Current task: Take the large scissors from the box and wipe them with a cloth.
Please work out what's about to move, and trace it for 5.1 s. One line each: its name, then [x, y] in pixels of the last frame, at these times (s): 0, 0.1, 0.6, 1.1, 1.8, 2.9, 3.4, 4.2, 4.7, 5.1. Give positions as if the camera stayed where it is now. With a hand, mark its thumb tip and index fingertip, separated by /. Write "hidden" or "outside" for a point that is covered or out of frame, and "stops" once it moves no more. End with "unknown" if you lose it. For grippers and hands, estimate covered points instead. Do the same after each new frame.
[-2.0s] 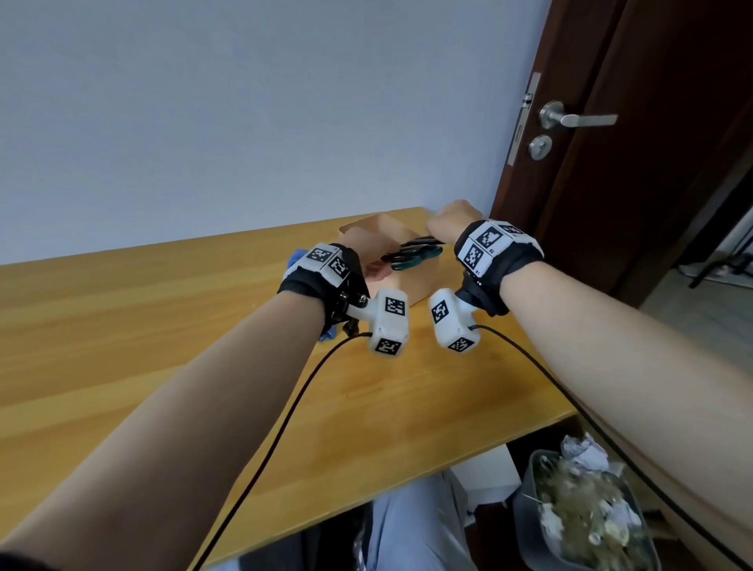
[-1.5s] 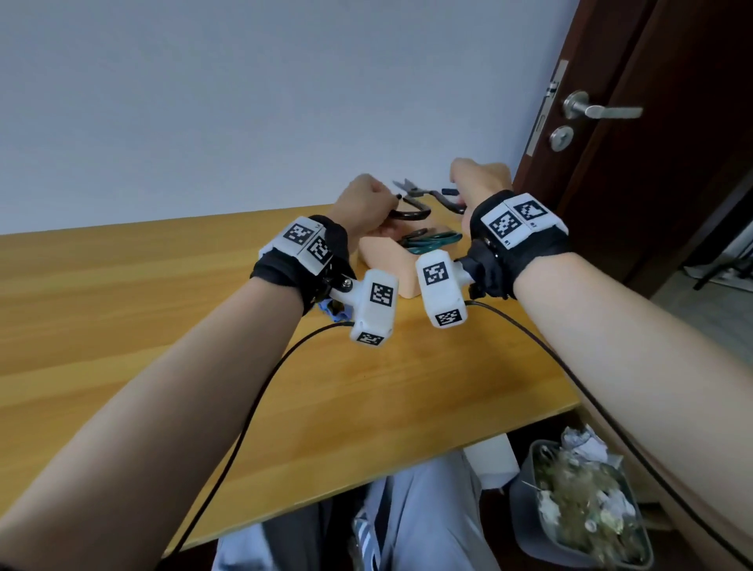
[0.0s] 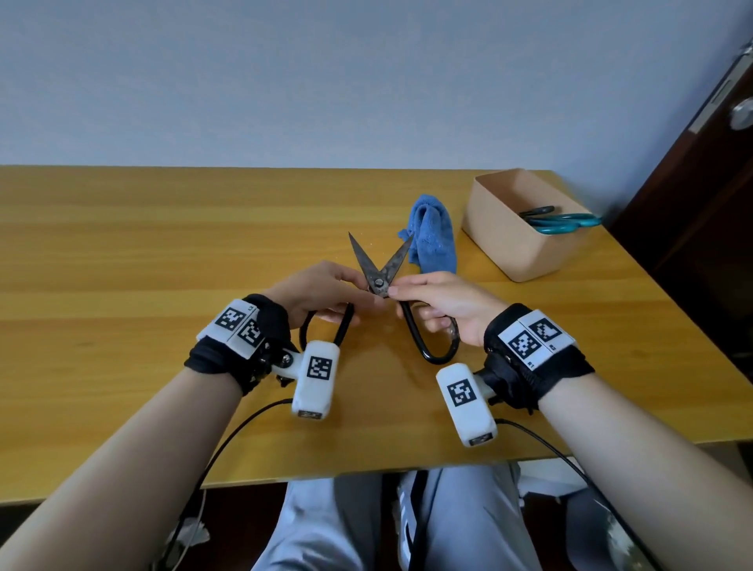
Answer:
large black-handled scissors: [379, 286] [379, 288] [383, 301] [378, 296] [378, 299] [401, 285] [398, 289] [399, 282] [403, 266] [394, 221]
blue cloth: [431, 234] [431, 234] [431, 234] [431, 234] [429, 236] [427, 242] [426, 245] [425, 248] [428, 244] [413, 216]
left hand: [382, 302]/[368, 296] [382, 300]/[370, 305] [381, 297]/[370, 314] [377, 295]/[370, 310] [376, 296]/[374, 309] [403, 283]/[378, 303] [398, 287]/[376, 307] [403, 282]/[378, 304] [393, 261]/[365, 244] [392, 218]/[365, 221]
right hand: [390, 290]/[386, 290] [390, 293]/[384, 294] [409, 307]/[404, 311] [437, 290]/[444, 275] [450, 256]/[449, 259] [415, 275]/[414, 264] [411, 279]/[407, 271] [414, 279]/[404, 271] [418, 261]/[407, 254] [411, 220]/[403, 217]

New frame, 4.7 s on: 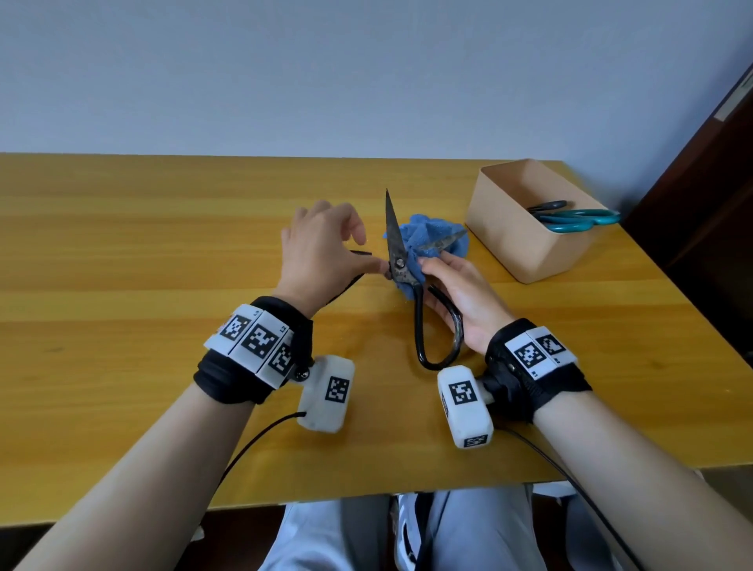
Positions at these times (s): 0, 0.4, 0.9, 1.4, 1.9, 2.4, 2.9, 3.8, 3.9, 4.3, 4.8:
large black-handled scissors: [400, 267] [391, 218] [405, 118] [418, 114] [426, 111] [415, 107] [412, 106] [412, 110] [412, 105] stops
blue cloth: [428, 243] [412, 214] [420, 160] [434, 161] [436, 163] [422, 163] [421, 164] [423, 163] [428, 160] [423, 159] [424, 154]
left hand: [389, 261]/[358, 243] [388, 214]/[359, 217] [408, 152]/[377, 131] [437, 147]/[394, 123] [437, 129]/[407, 132] [410, 94]/[391, 136] [408, 94]/[380, 136] [409, 98]/[383, 140] [407, 95]/[385, 136] [413, 86]/[383, 122] [400, 92]/[395, 113]
right hand: [417, 261]/[405, 253] [409, 216]/[401, 212] [424, 118]/[419, 116] [434, 116]/[432, 115] [441, 118]/[434, 114] [426, 111]/[425, 110] [430, 104]/[423, 106] [435, 103]/[427, 109] [447, 99]/[437, 103] [442, 93]/[427, 105] [443, 92]/[433, 97]

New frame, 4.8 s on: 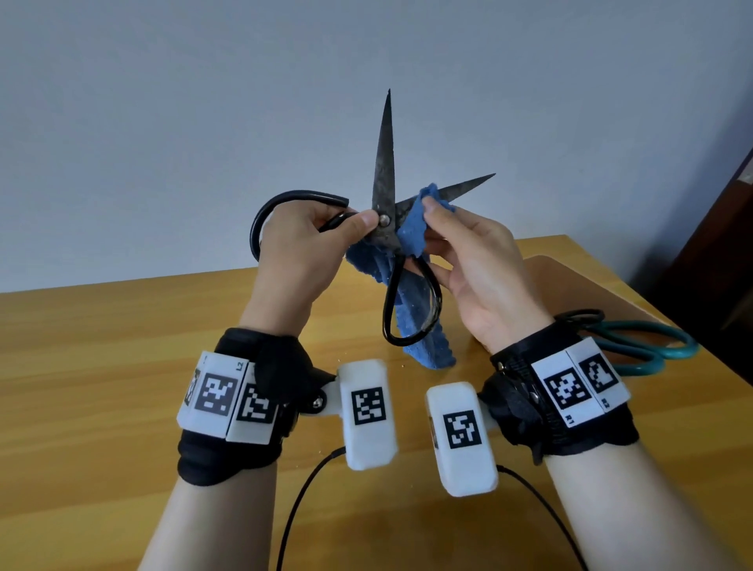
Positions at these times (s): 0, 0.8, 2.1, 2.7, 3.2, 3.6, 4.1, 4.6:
large black-handled scissors: [385, 221] [377, 225] [375, 228] [374, 229] [360, 235] [335, 252] [341, 273] [361, 278]
blue cloth: [411, 273] [414, 274] [418, 271] [411, 272] [424, 260] [458, 255] [413, 296] [414, 306]
left hand: [370, 211]/[366, 235] [369, 209]/[368, 232] [366, 209]/[365, 232] [364, 209]/[360, 229] [350, 213]/[344, 232] [327, 230]/[312, 242] [340, 250]/[319, 257] [361, 256]/[339, 260]
right hand: [424, 208]/[412, 214] [429, 212]/[419, 215] [431, 207]/[423, 208] [418, 212]/[415, 212] [440, 203]/[443, 202] [472, 199]/[488, 184] [401, 259]/[396, 249] [370, 279]/[397, 245]

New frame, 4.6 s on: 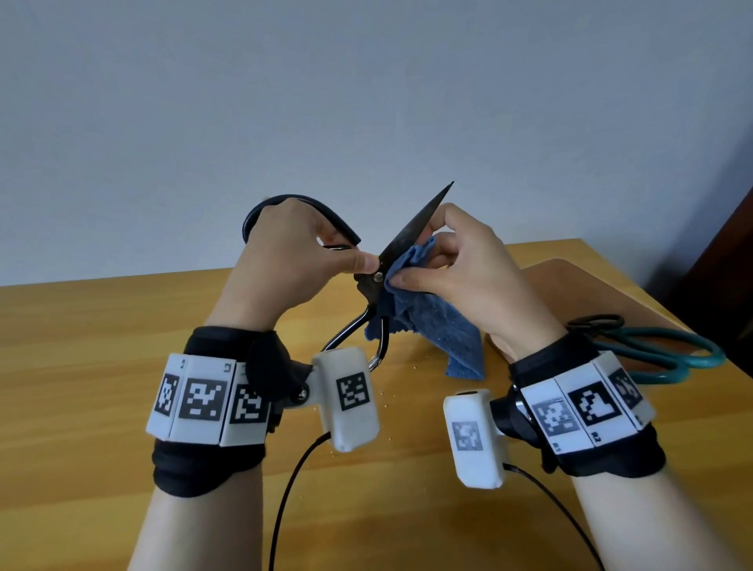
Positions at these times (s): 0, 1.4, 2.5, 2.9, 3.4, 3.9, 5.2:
large black-handled scissors: [378, 278] [405, 233] [393, 234] [392, 234] [394, 233] [393, 223] [376, 215]
blue cloth: [431, 307] [431, 296] [416, 308] [415, 307] [413, 309] [418, 314] [417, 314]
left hand: [379, 256]/[355, 260] [393, 223]/[383, 247] [387, 220]/[387, 232] [386, 220]/[383, 232] [389, 220]/[387, 233] [389, 213]/[388, 225] [372, 204]/[373, 214]
right hand: [387, 279]/[415, 245] [419, 244]/[448, 226] [404, 272]/[423, 246] [407, 270]/[422, 245] [397, 264]/[421, 248] [406, 273]/[430, 255] [399, 284]/[424, 261]

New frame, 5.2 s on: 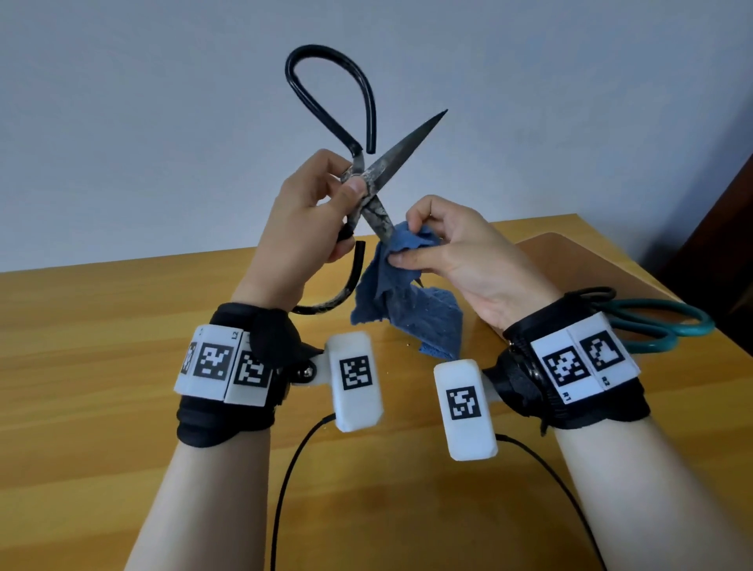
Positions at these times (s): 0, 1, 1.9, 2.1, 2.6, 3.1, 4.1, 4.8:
large black-handled scissors: [364, 188] [356, 182] [391, 199] [367, 188] [383, 197] [362, 194] [332, 181] [322, 180]
left hand: [359, 177]/[360, 187] [352, 171]/[351, 183] [385, 189]/[382, 203] [362, 177]/[362, 187] [375, 183]/[377, 198] [357, 179]/[359, 194] [325, 168]/[329, 182] [315, 165]/[318, 180]
right hand: [389, 259]/[413, 235] [394, 265]/[411, 237] [398, 227]/[408, 209] [389, 249]/[404, 226] [391, 233]/[407, 218] [389, 263]/[397, 235] [401, 269]/[405, 243] [434, 217]/[405, 208]

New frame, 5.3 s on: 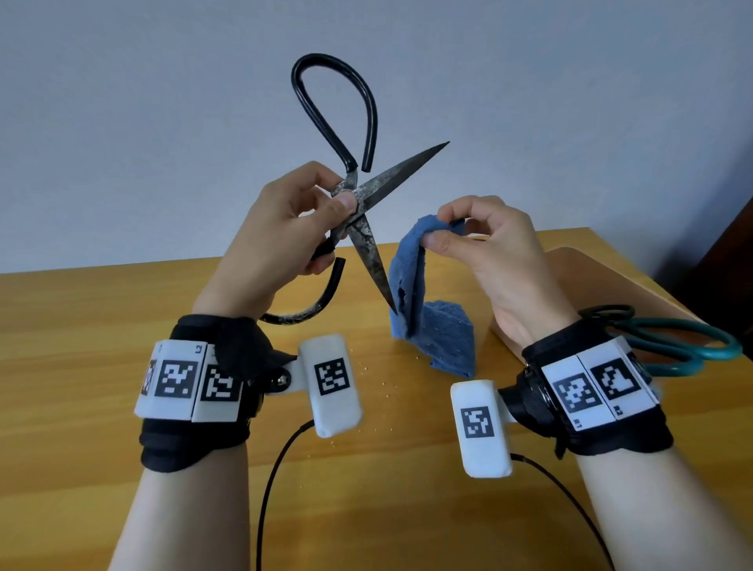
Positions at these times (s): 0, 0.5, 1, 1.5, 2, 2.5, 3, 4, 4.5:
large black-handled scissors: [354, 204] [403, 212] [407, 217] [406, 217] [403, 220] [404, 221] [403, 223] [385, 215] [401, 219]
blue cloth: [426, 299] [419, 289] [425, 288] [427, 283] [438, 273] [424, 288] [430, 278] [438, 273] [425, 286]
left hand: [350, 189]/[350, 206] [401, 205]/[395, 216] [404, 213]/[395, 227] [401, 212]/[392, 227] [397, 212]/[389, 229] [401, 215]/[392, 228] [399, 214]/[391, 228] [385, 202]/[378, 215] [400, 211]/[392, 225]
right hand: [422, 236]/[435, 222] [422, 223]/[450, 229] [428, 222]/[457, 202] [434, 217]/[469, 196] [458, 206]/[498, 194] [427, 224]/[463, 205] [447, 218]/[485, 200] [455, 203]/[448, 205] [433, 219]/[424, 223]

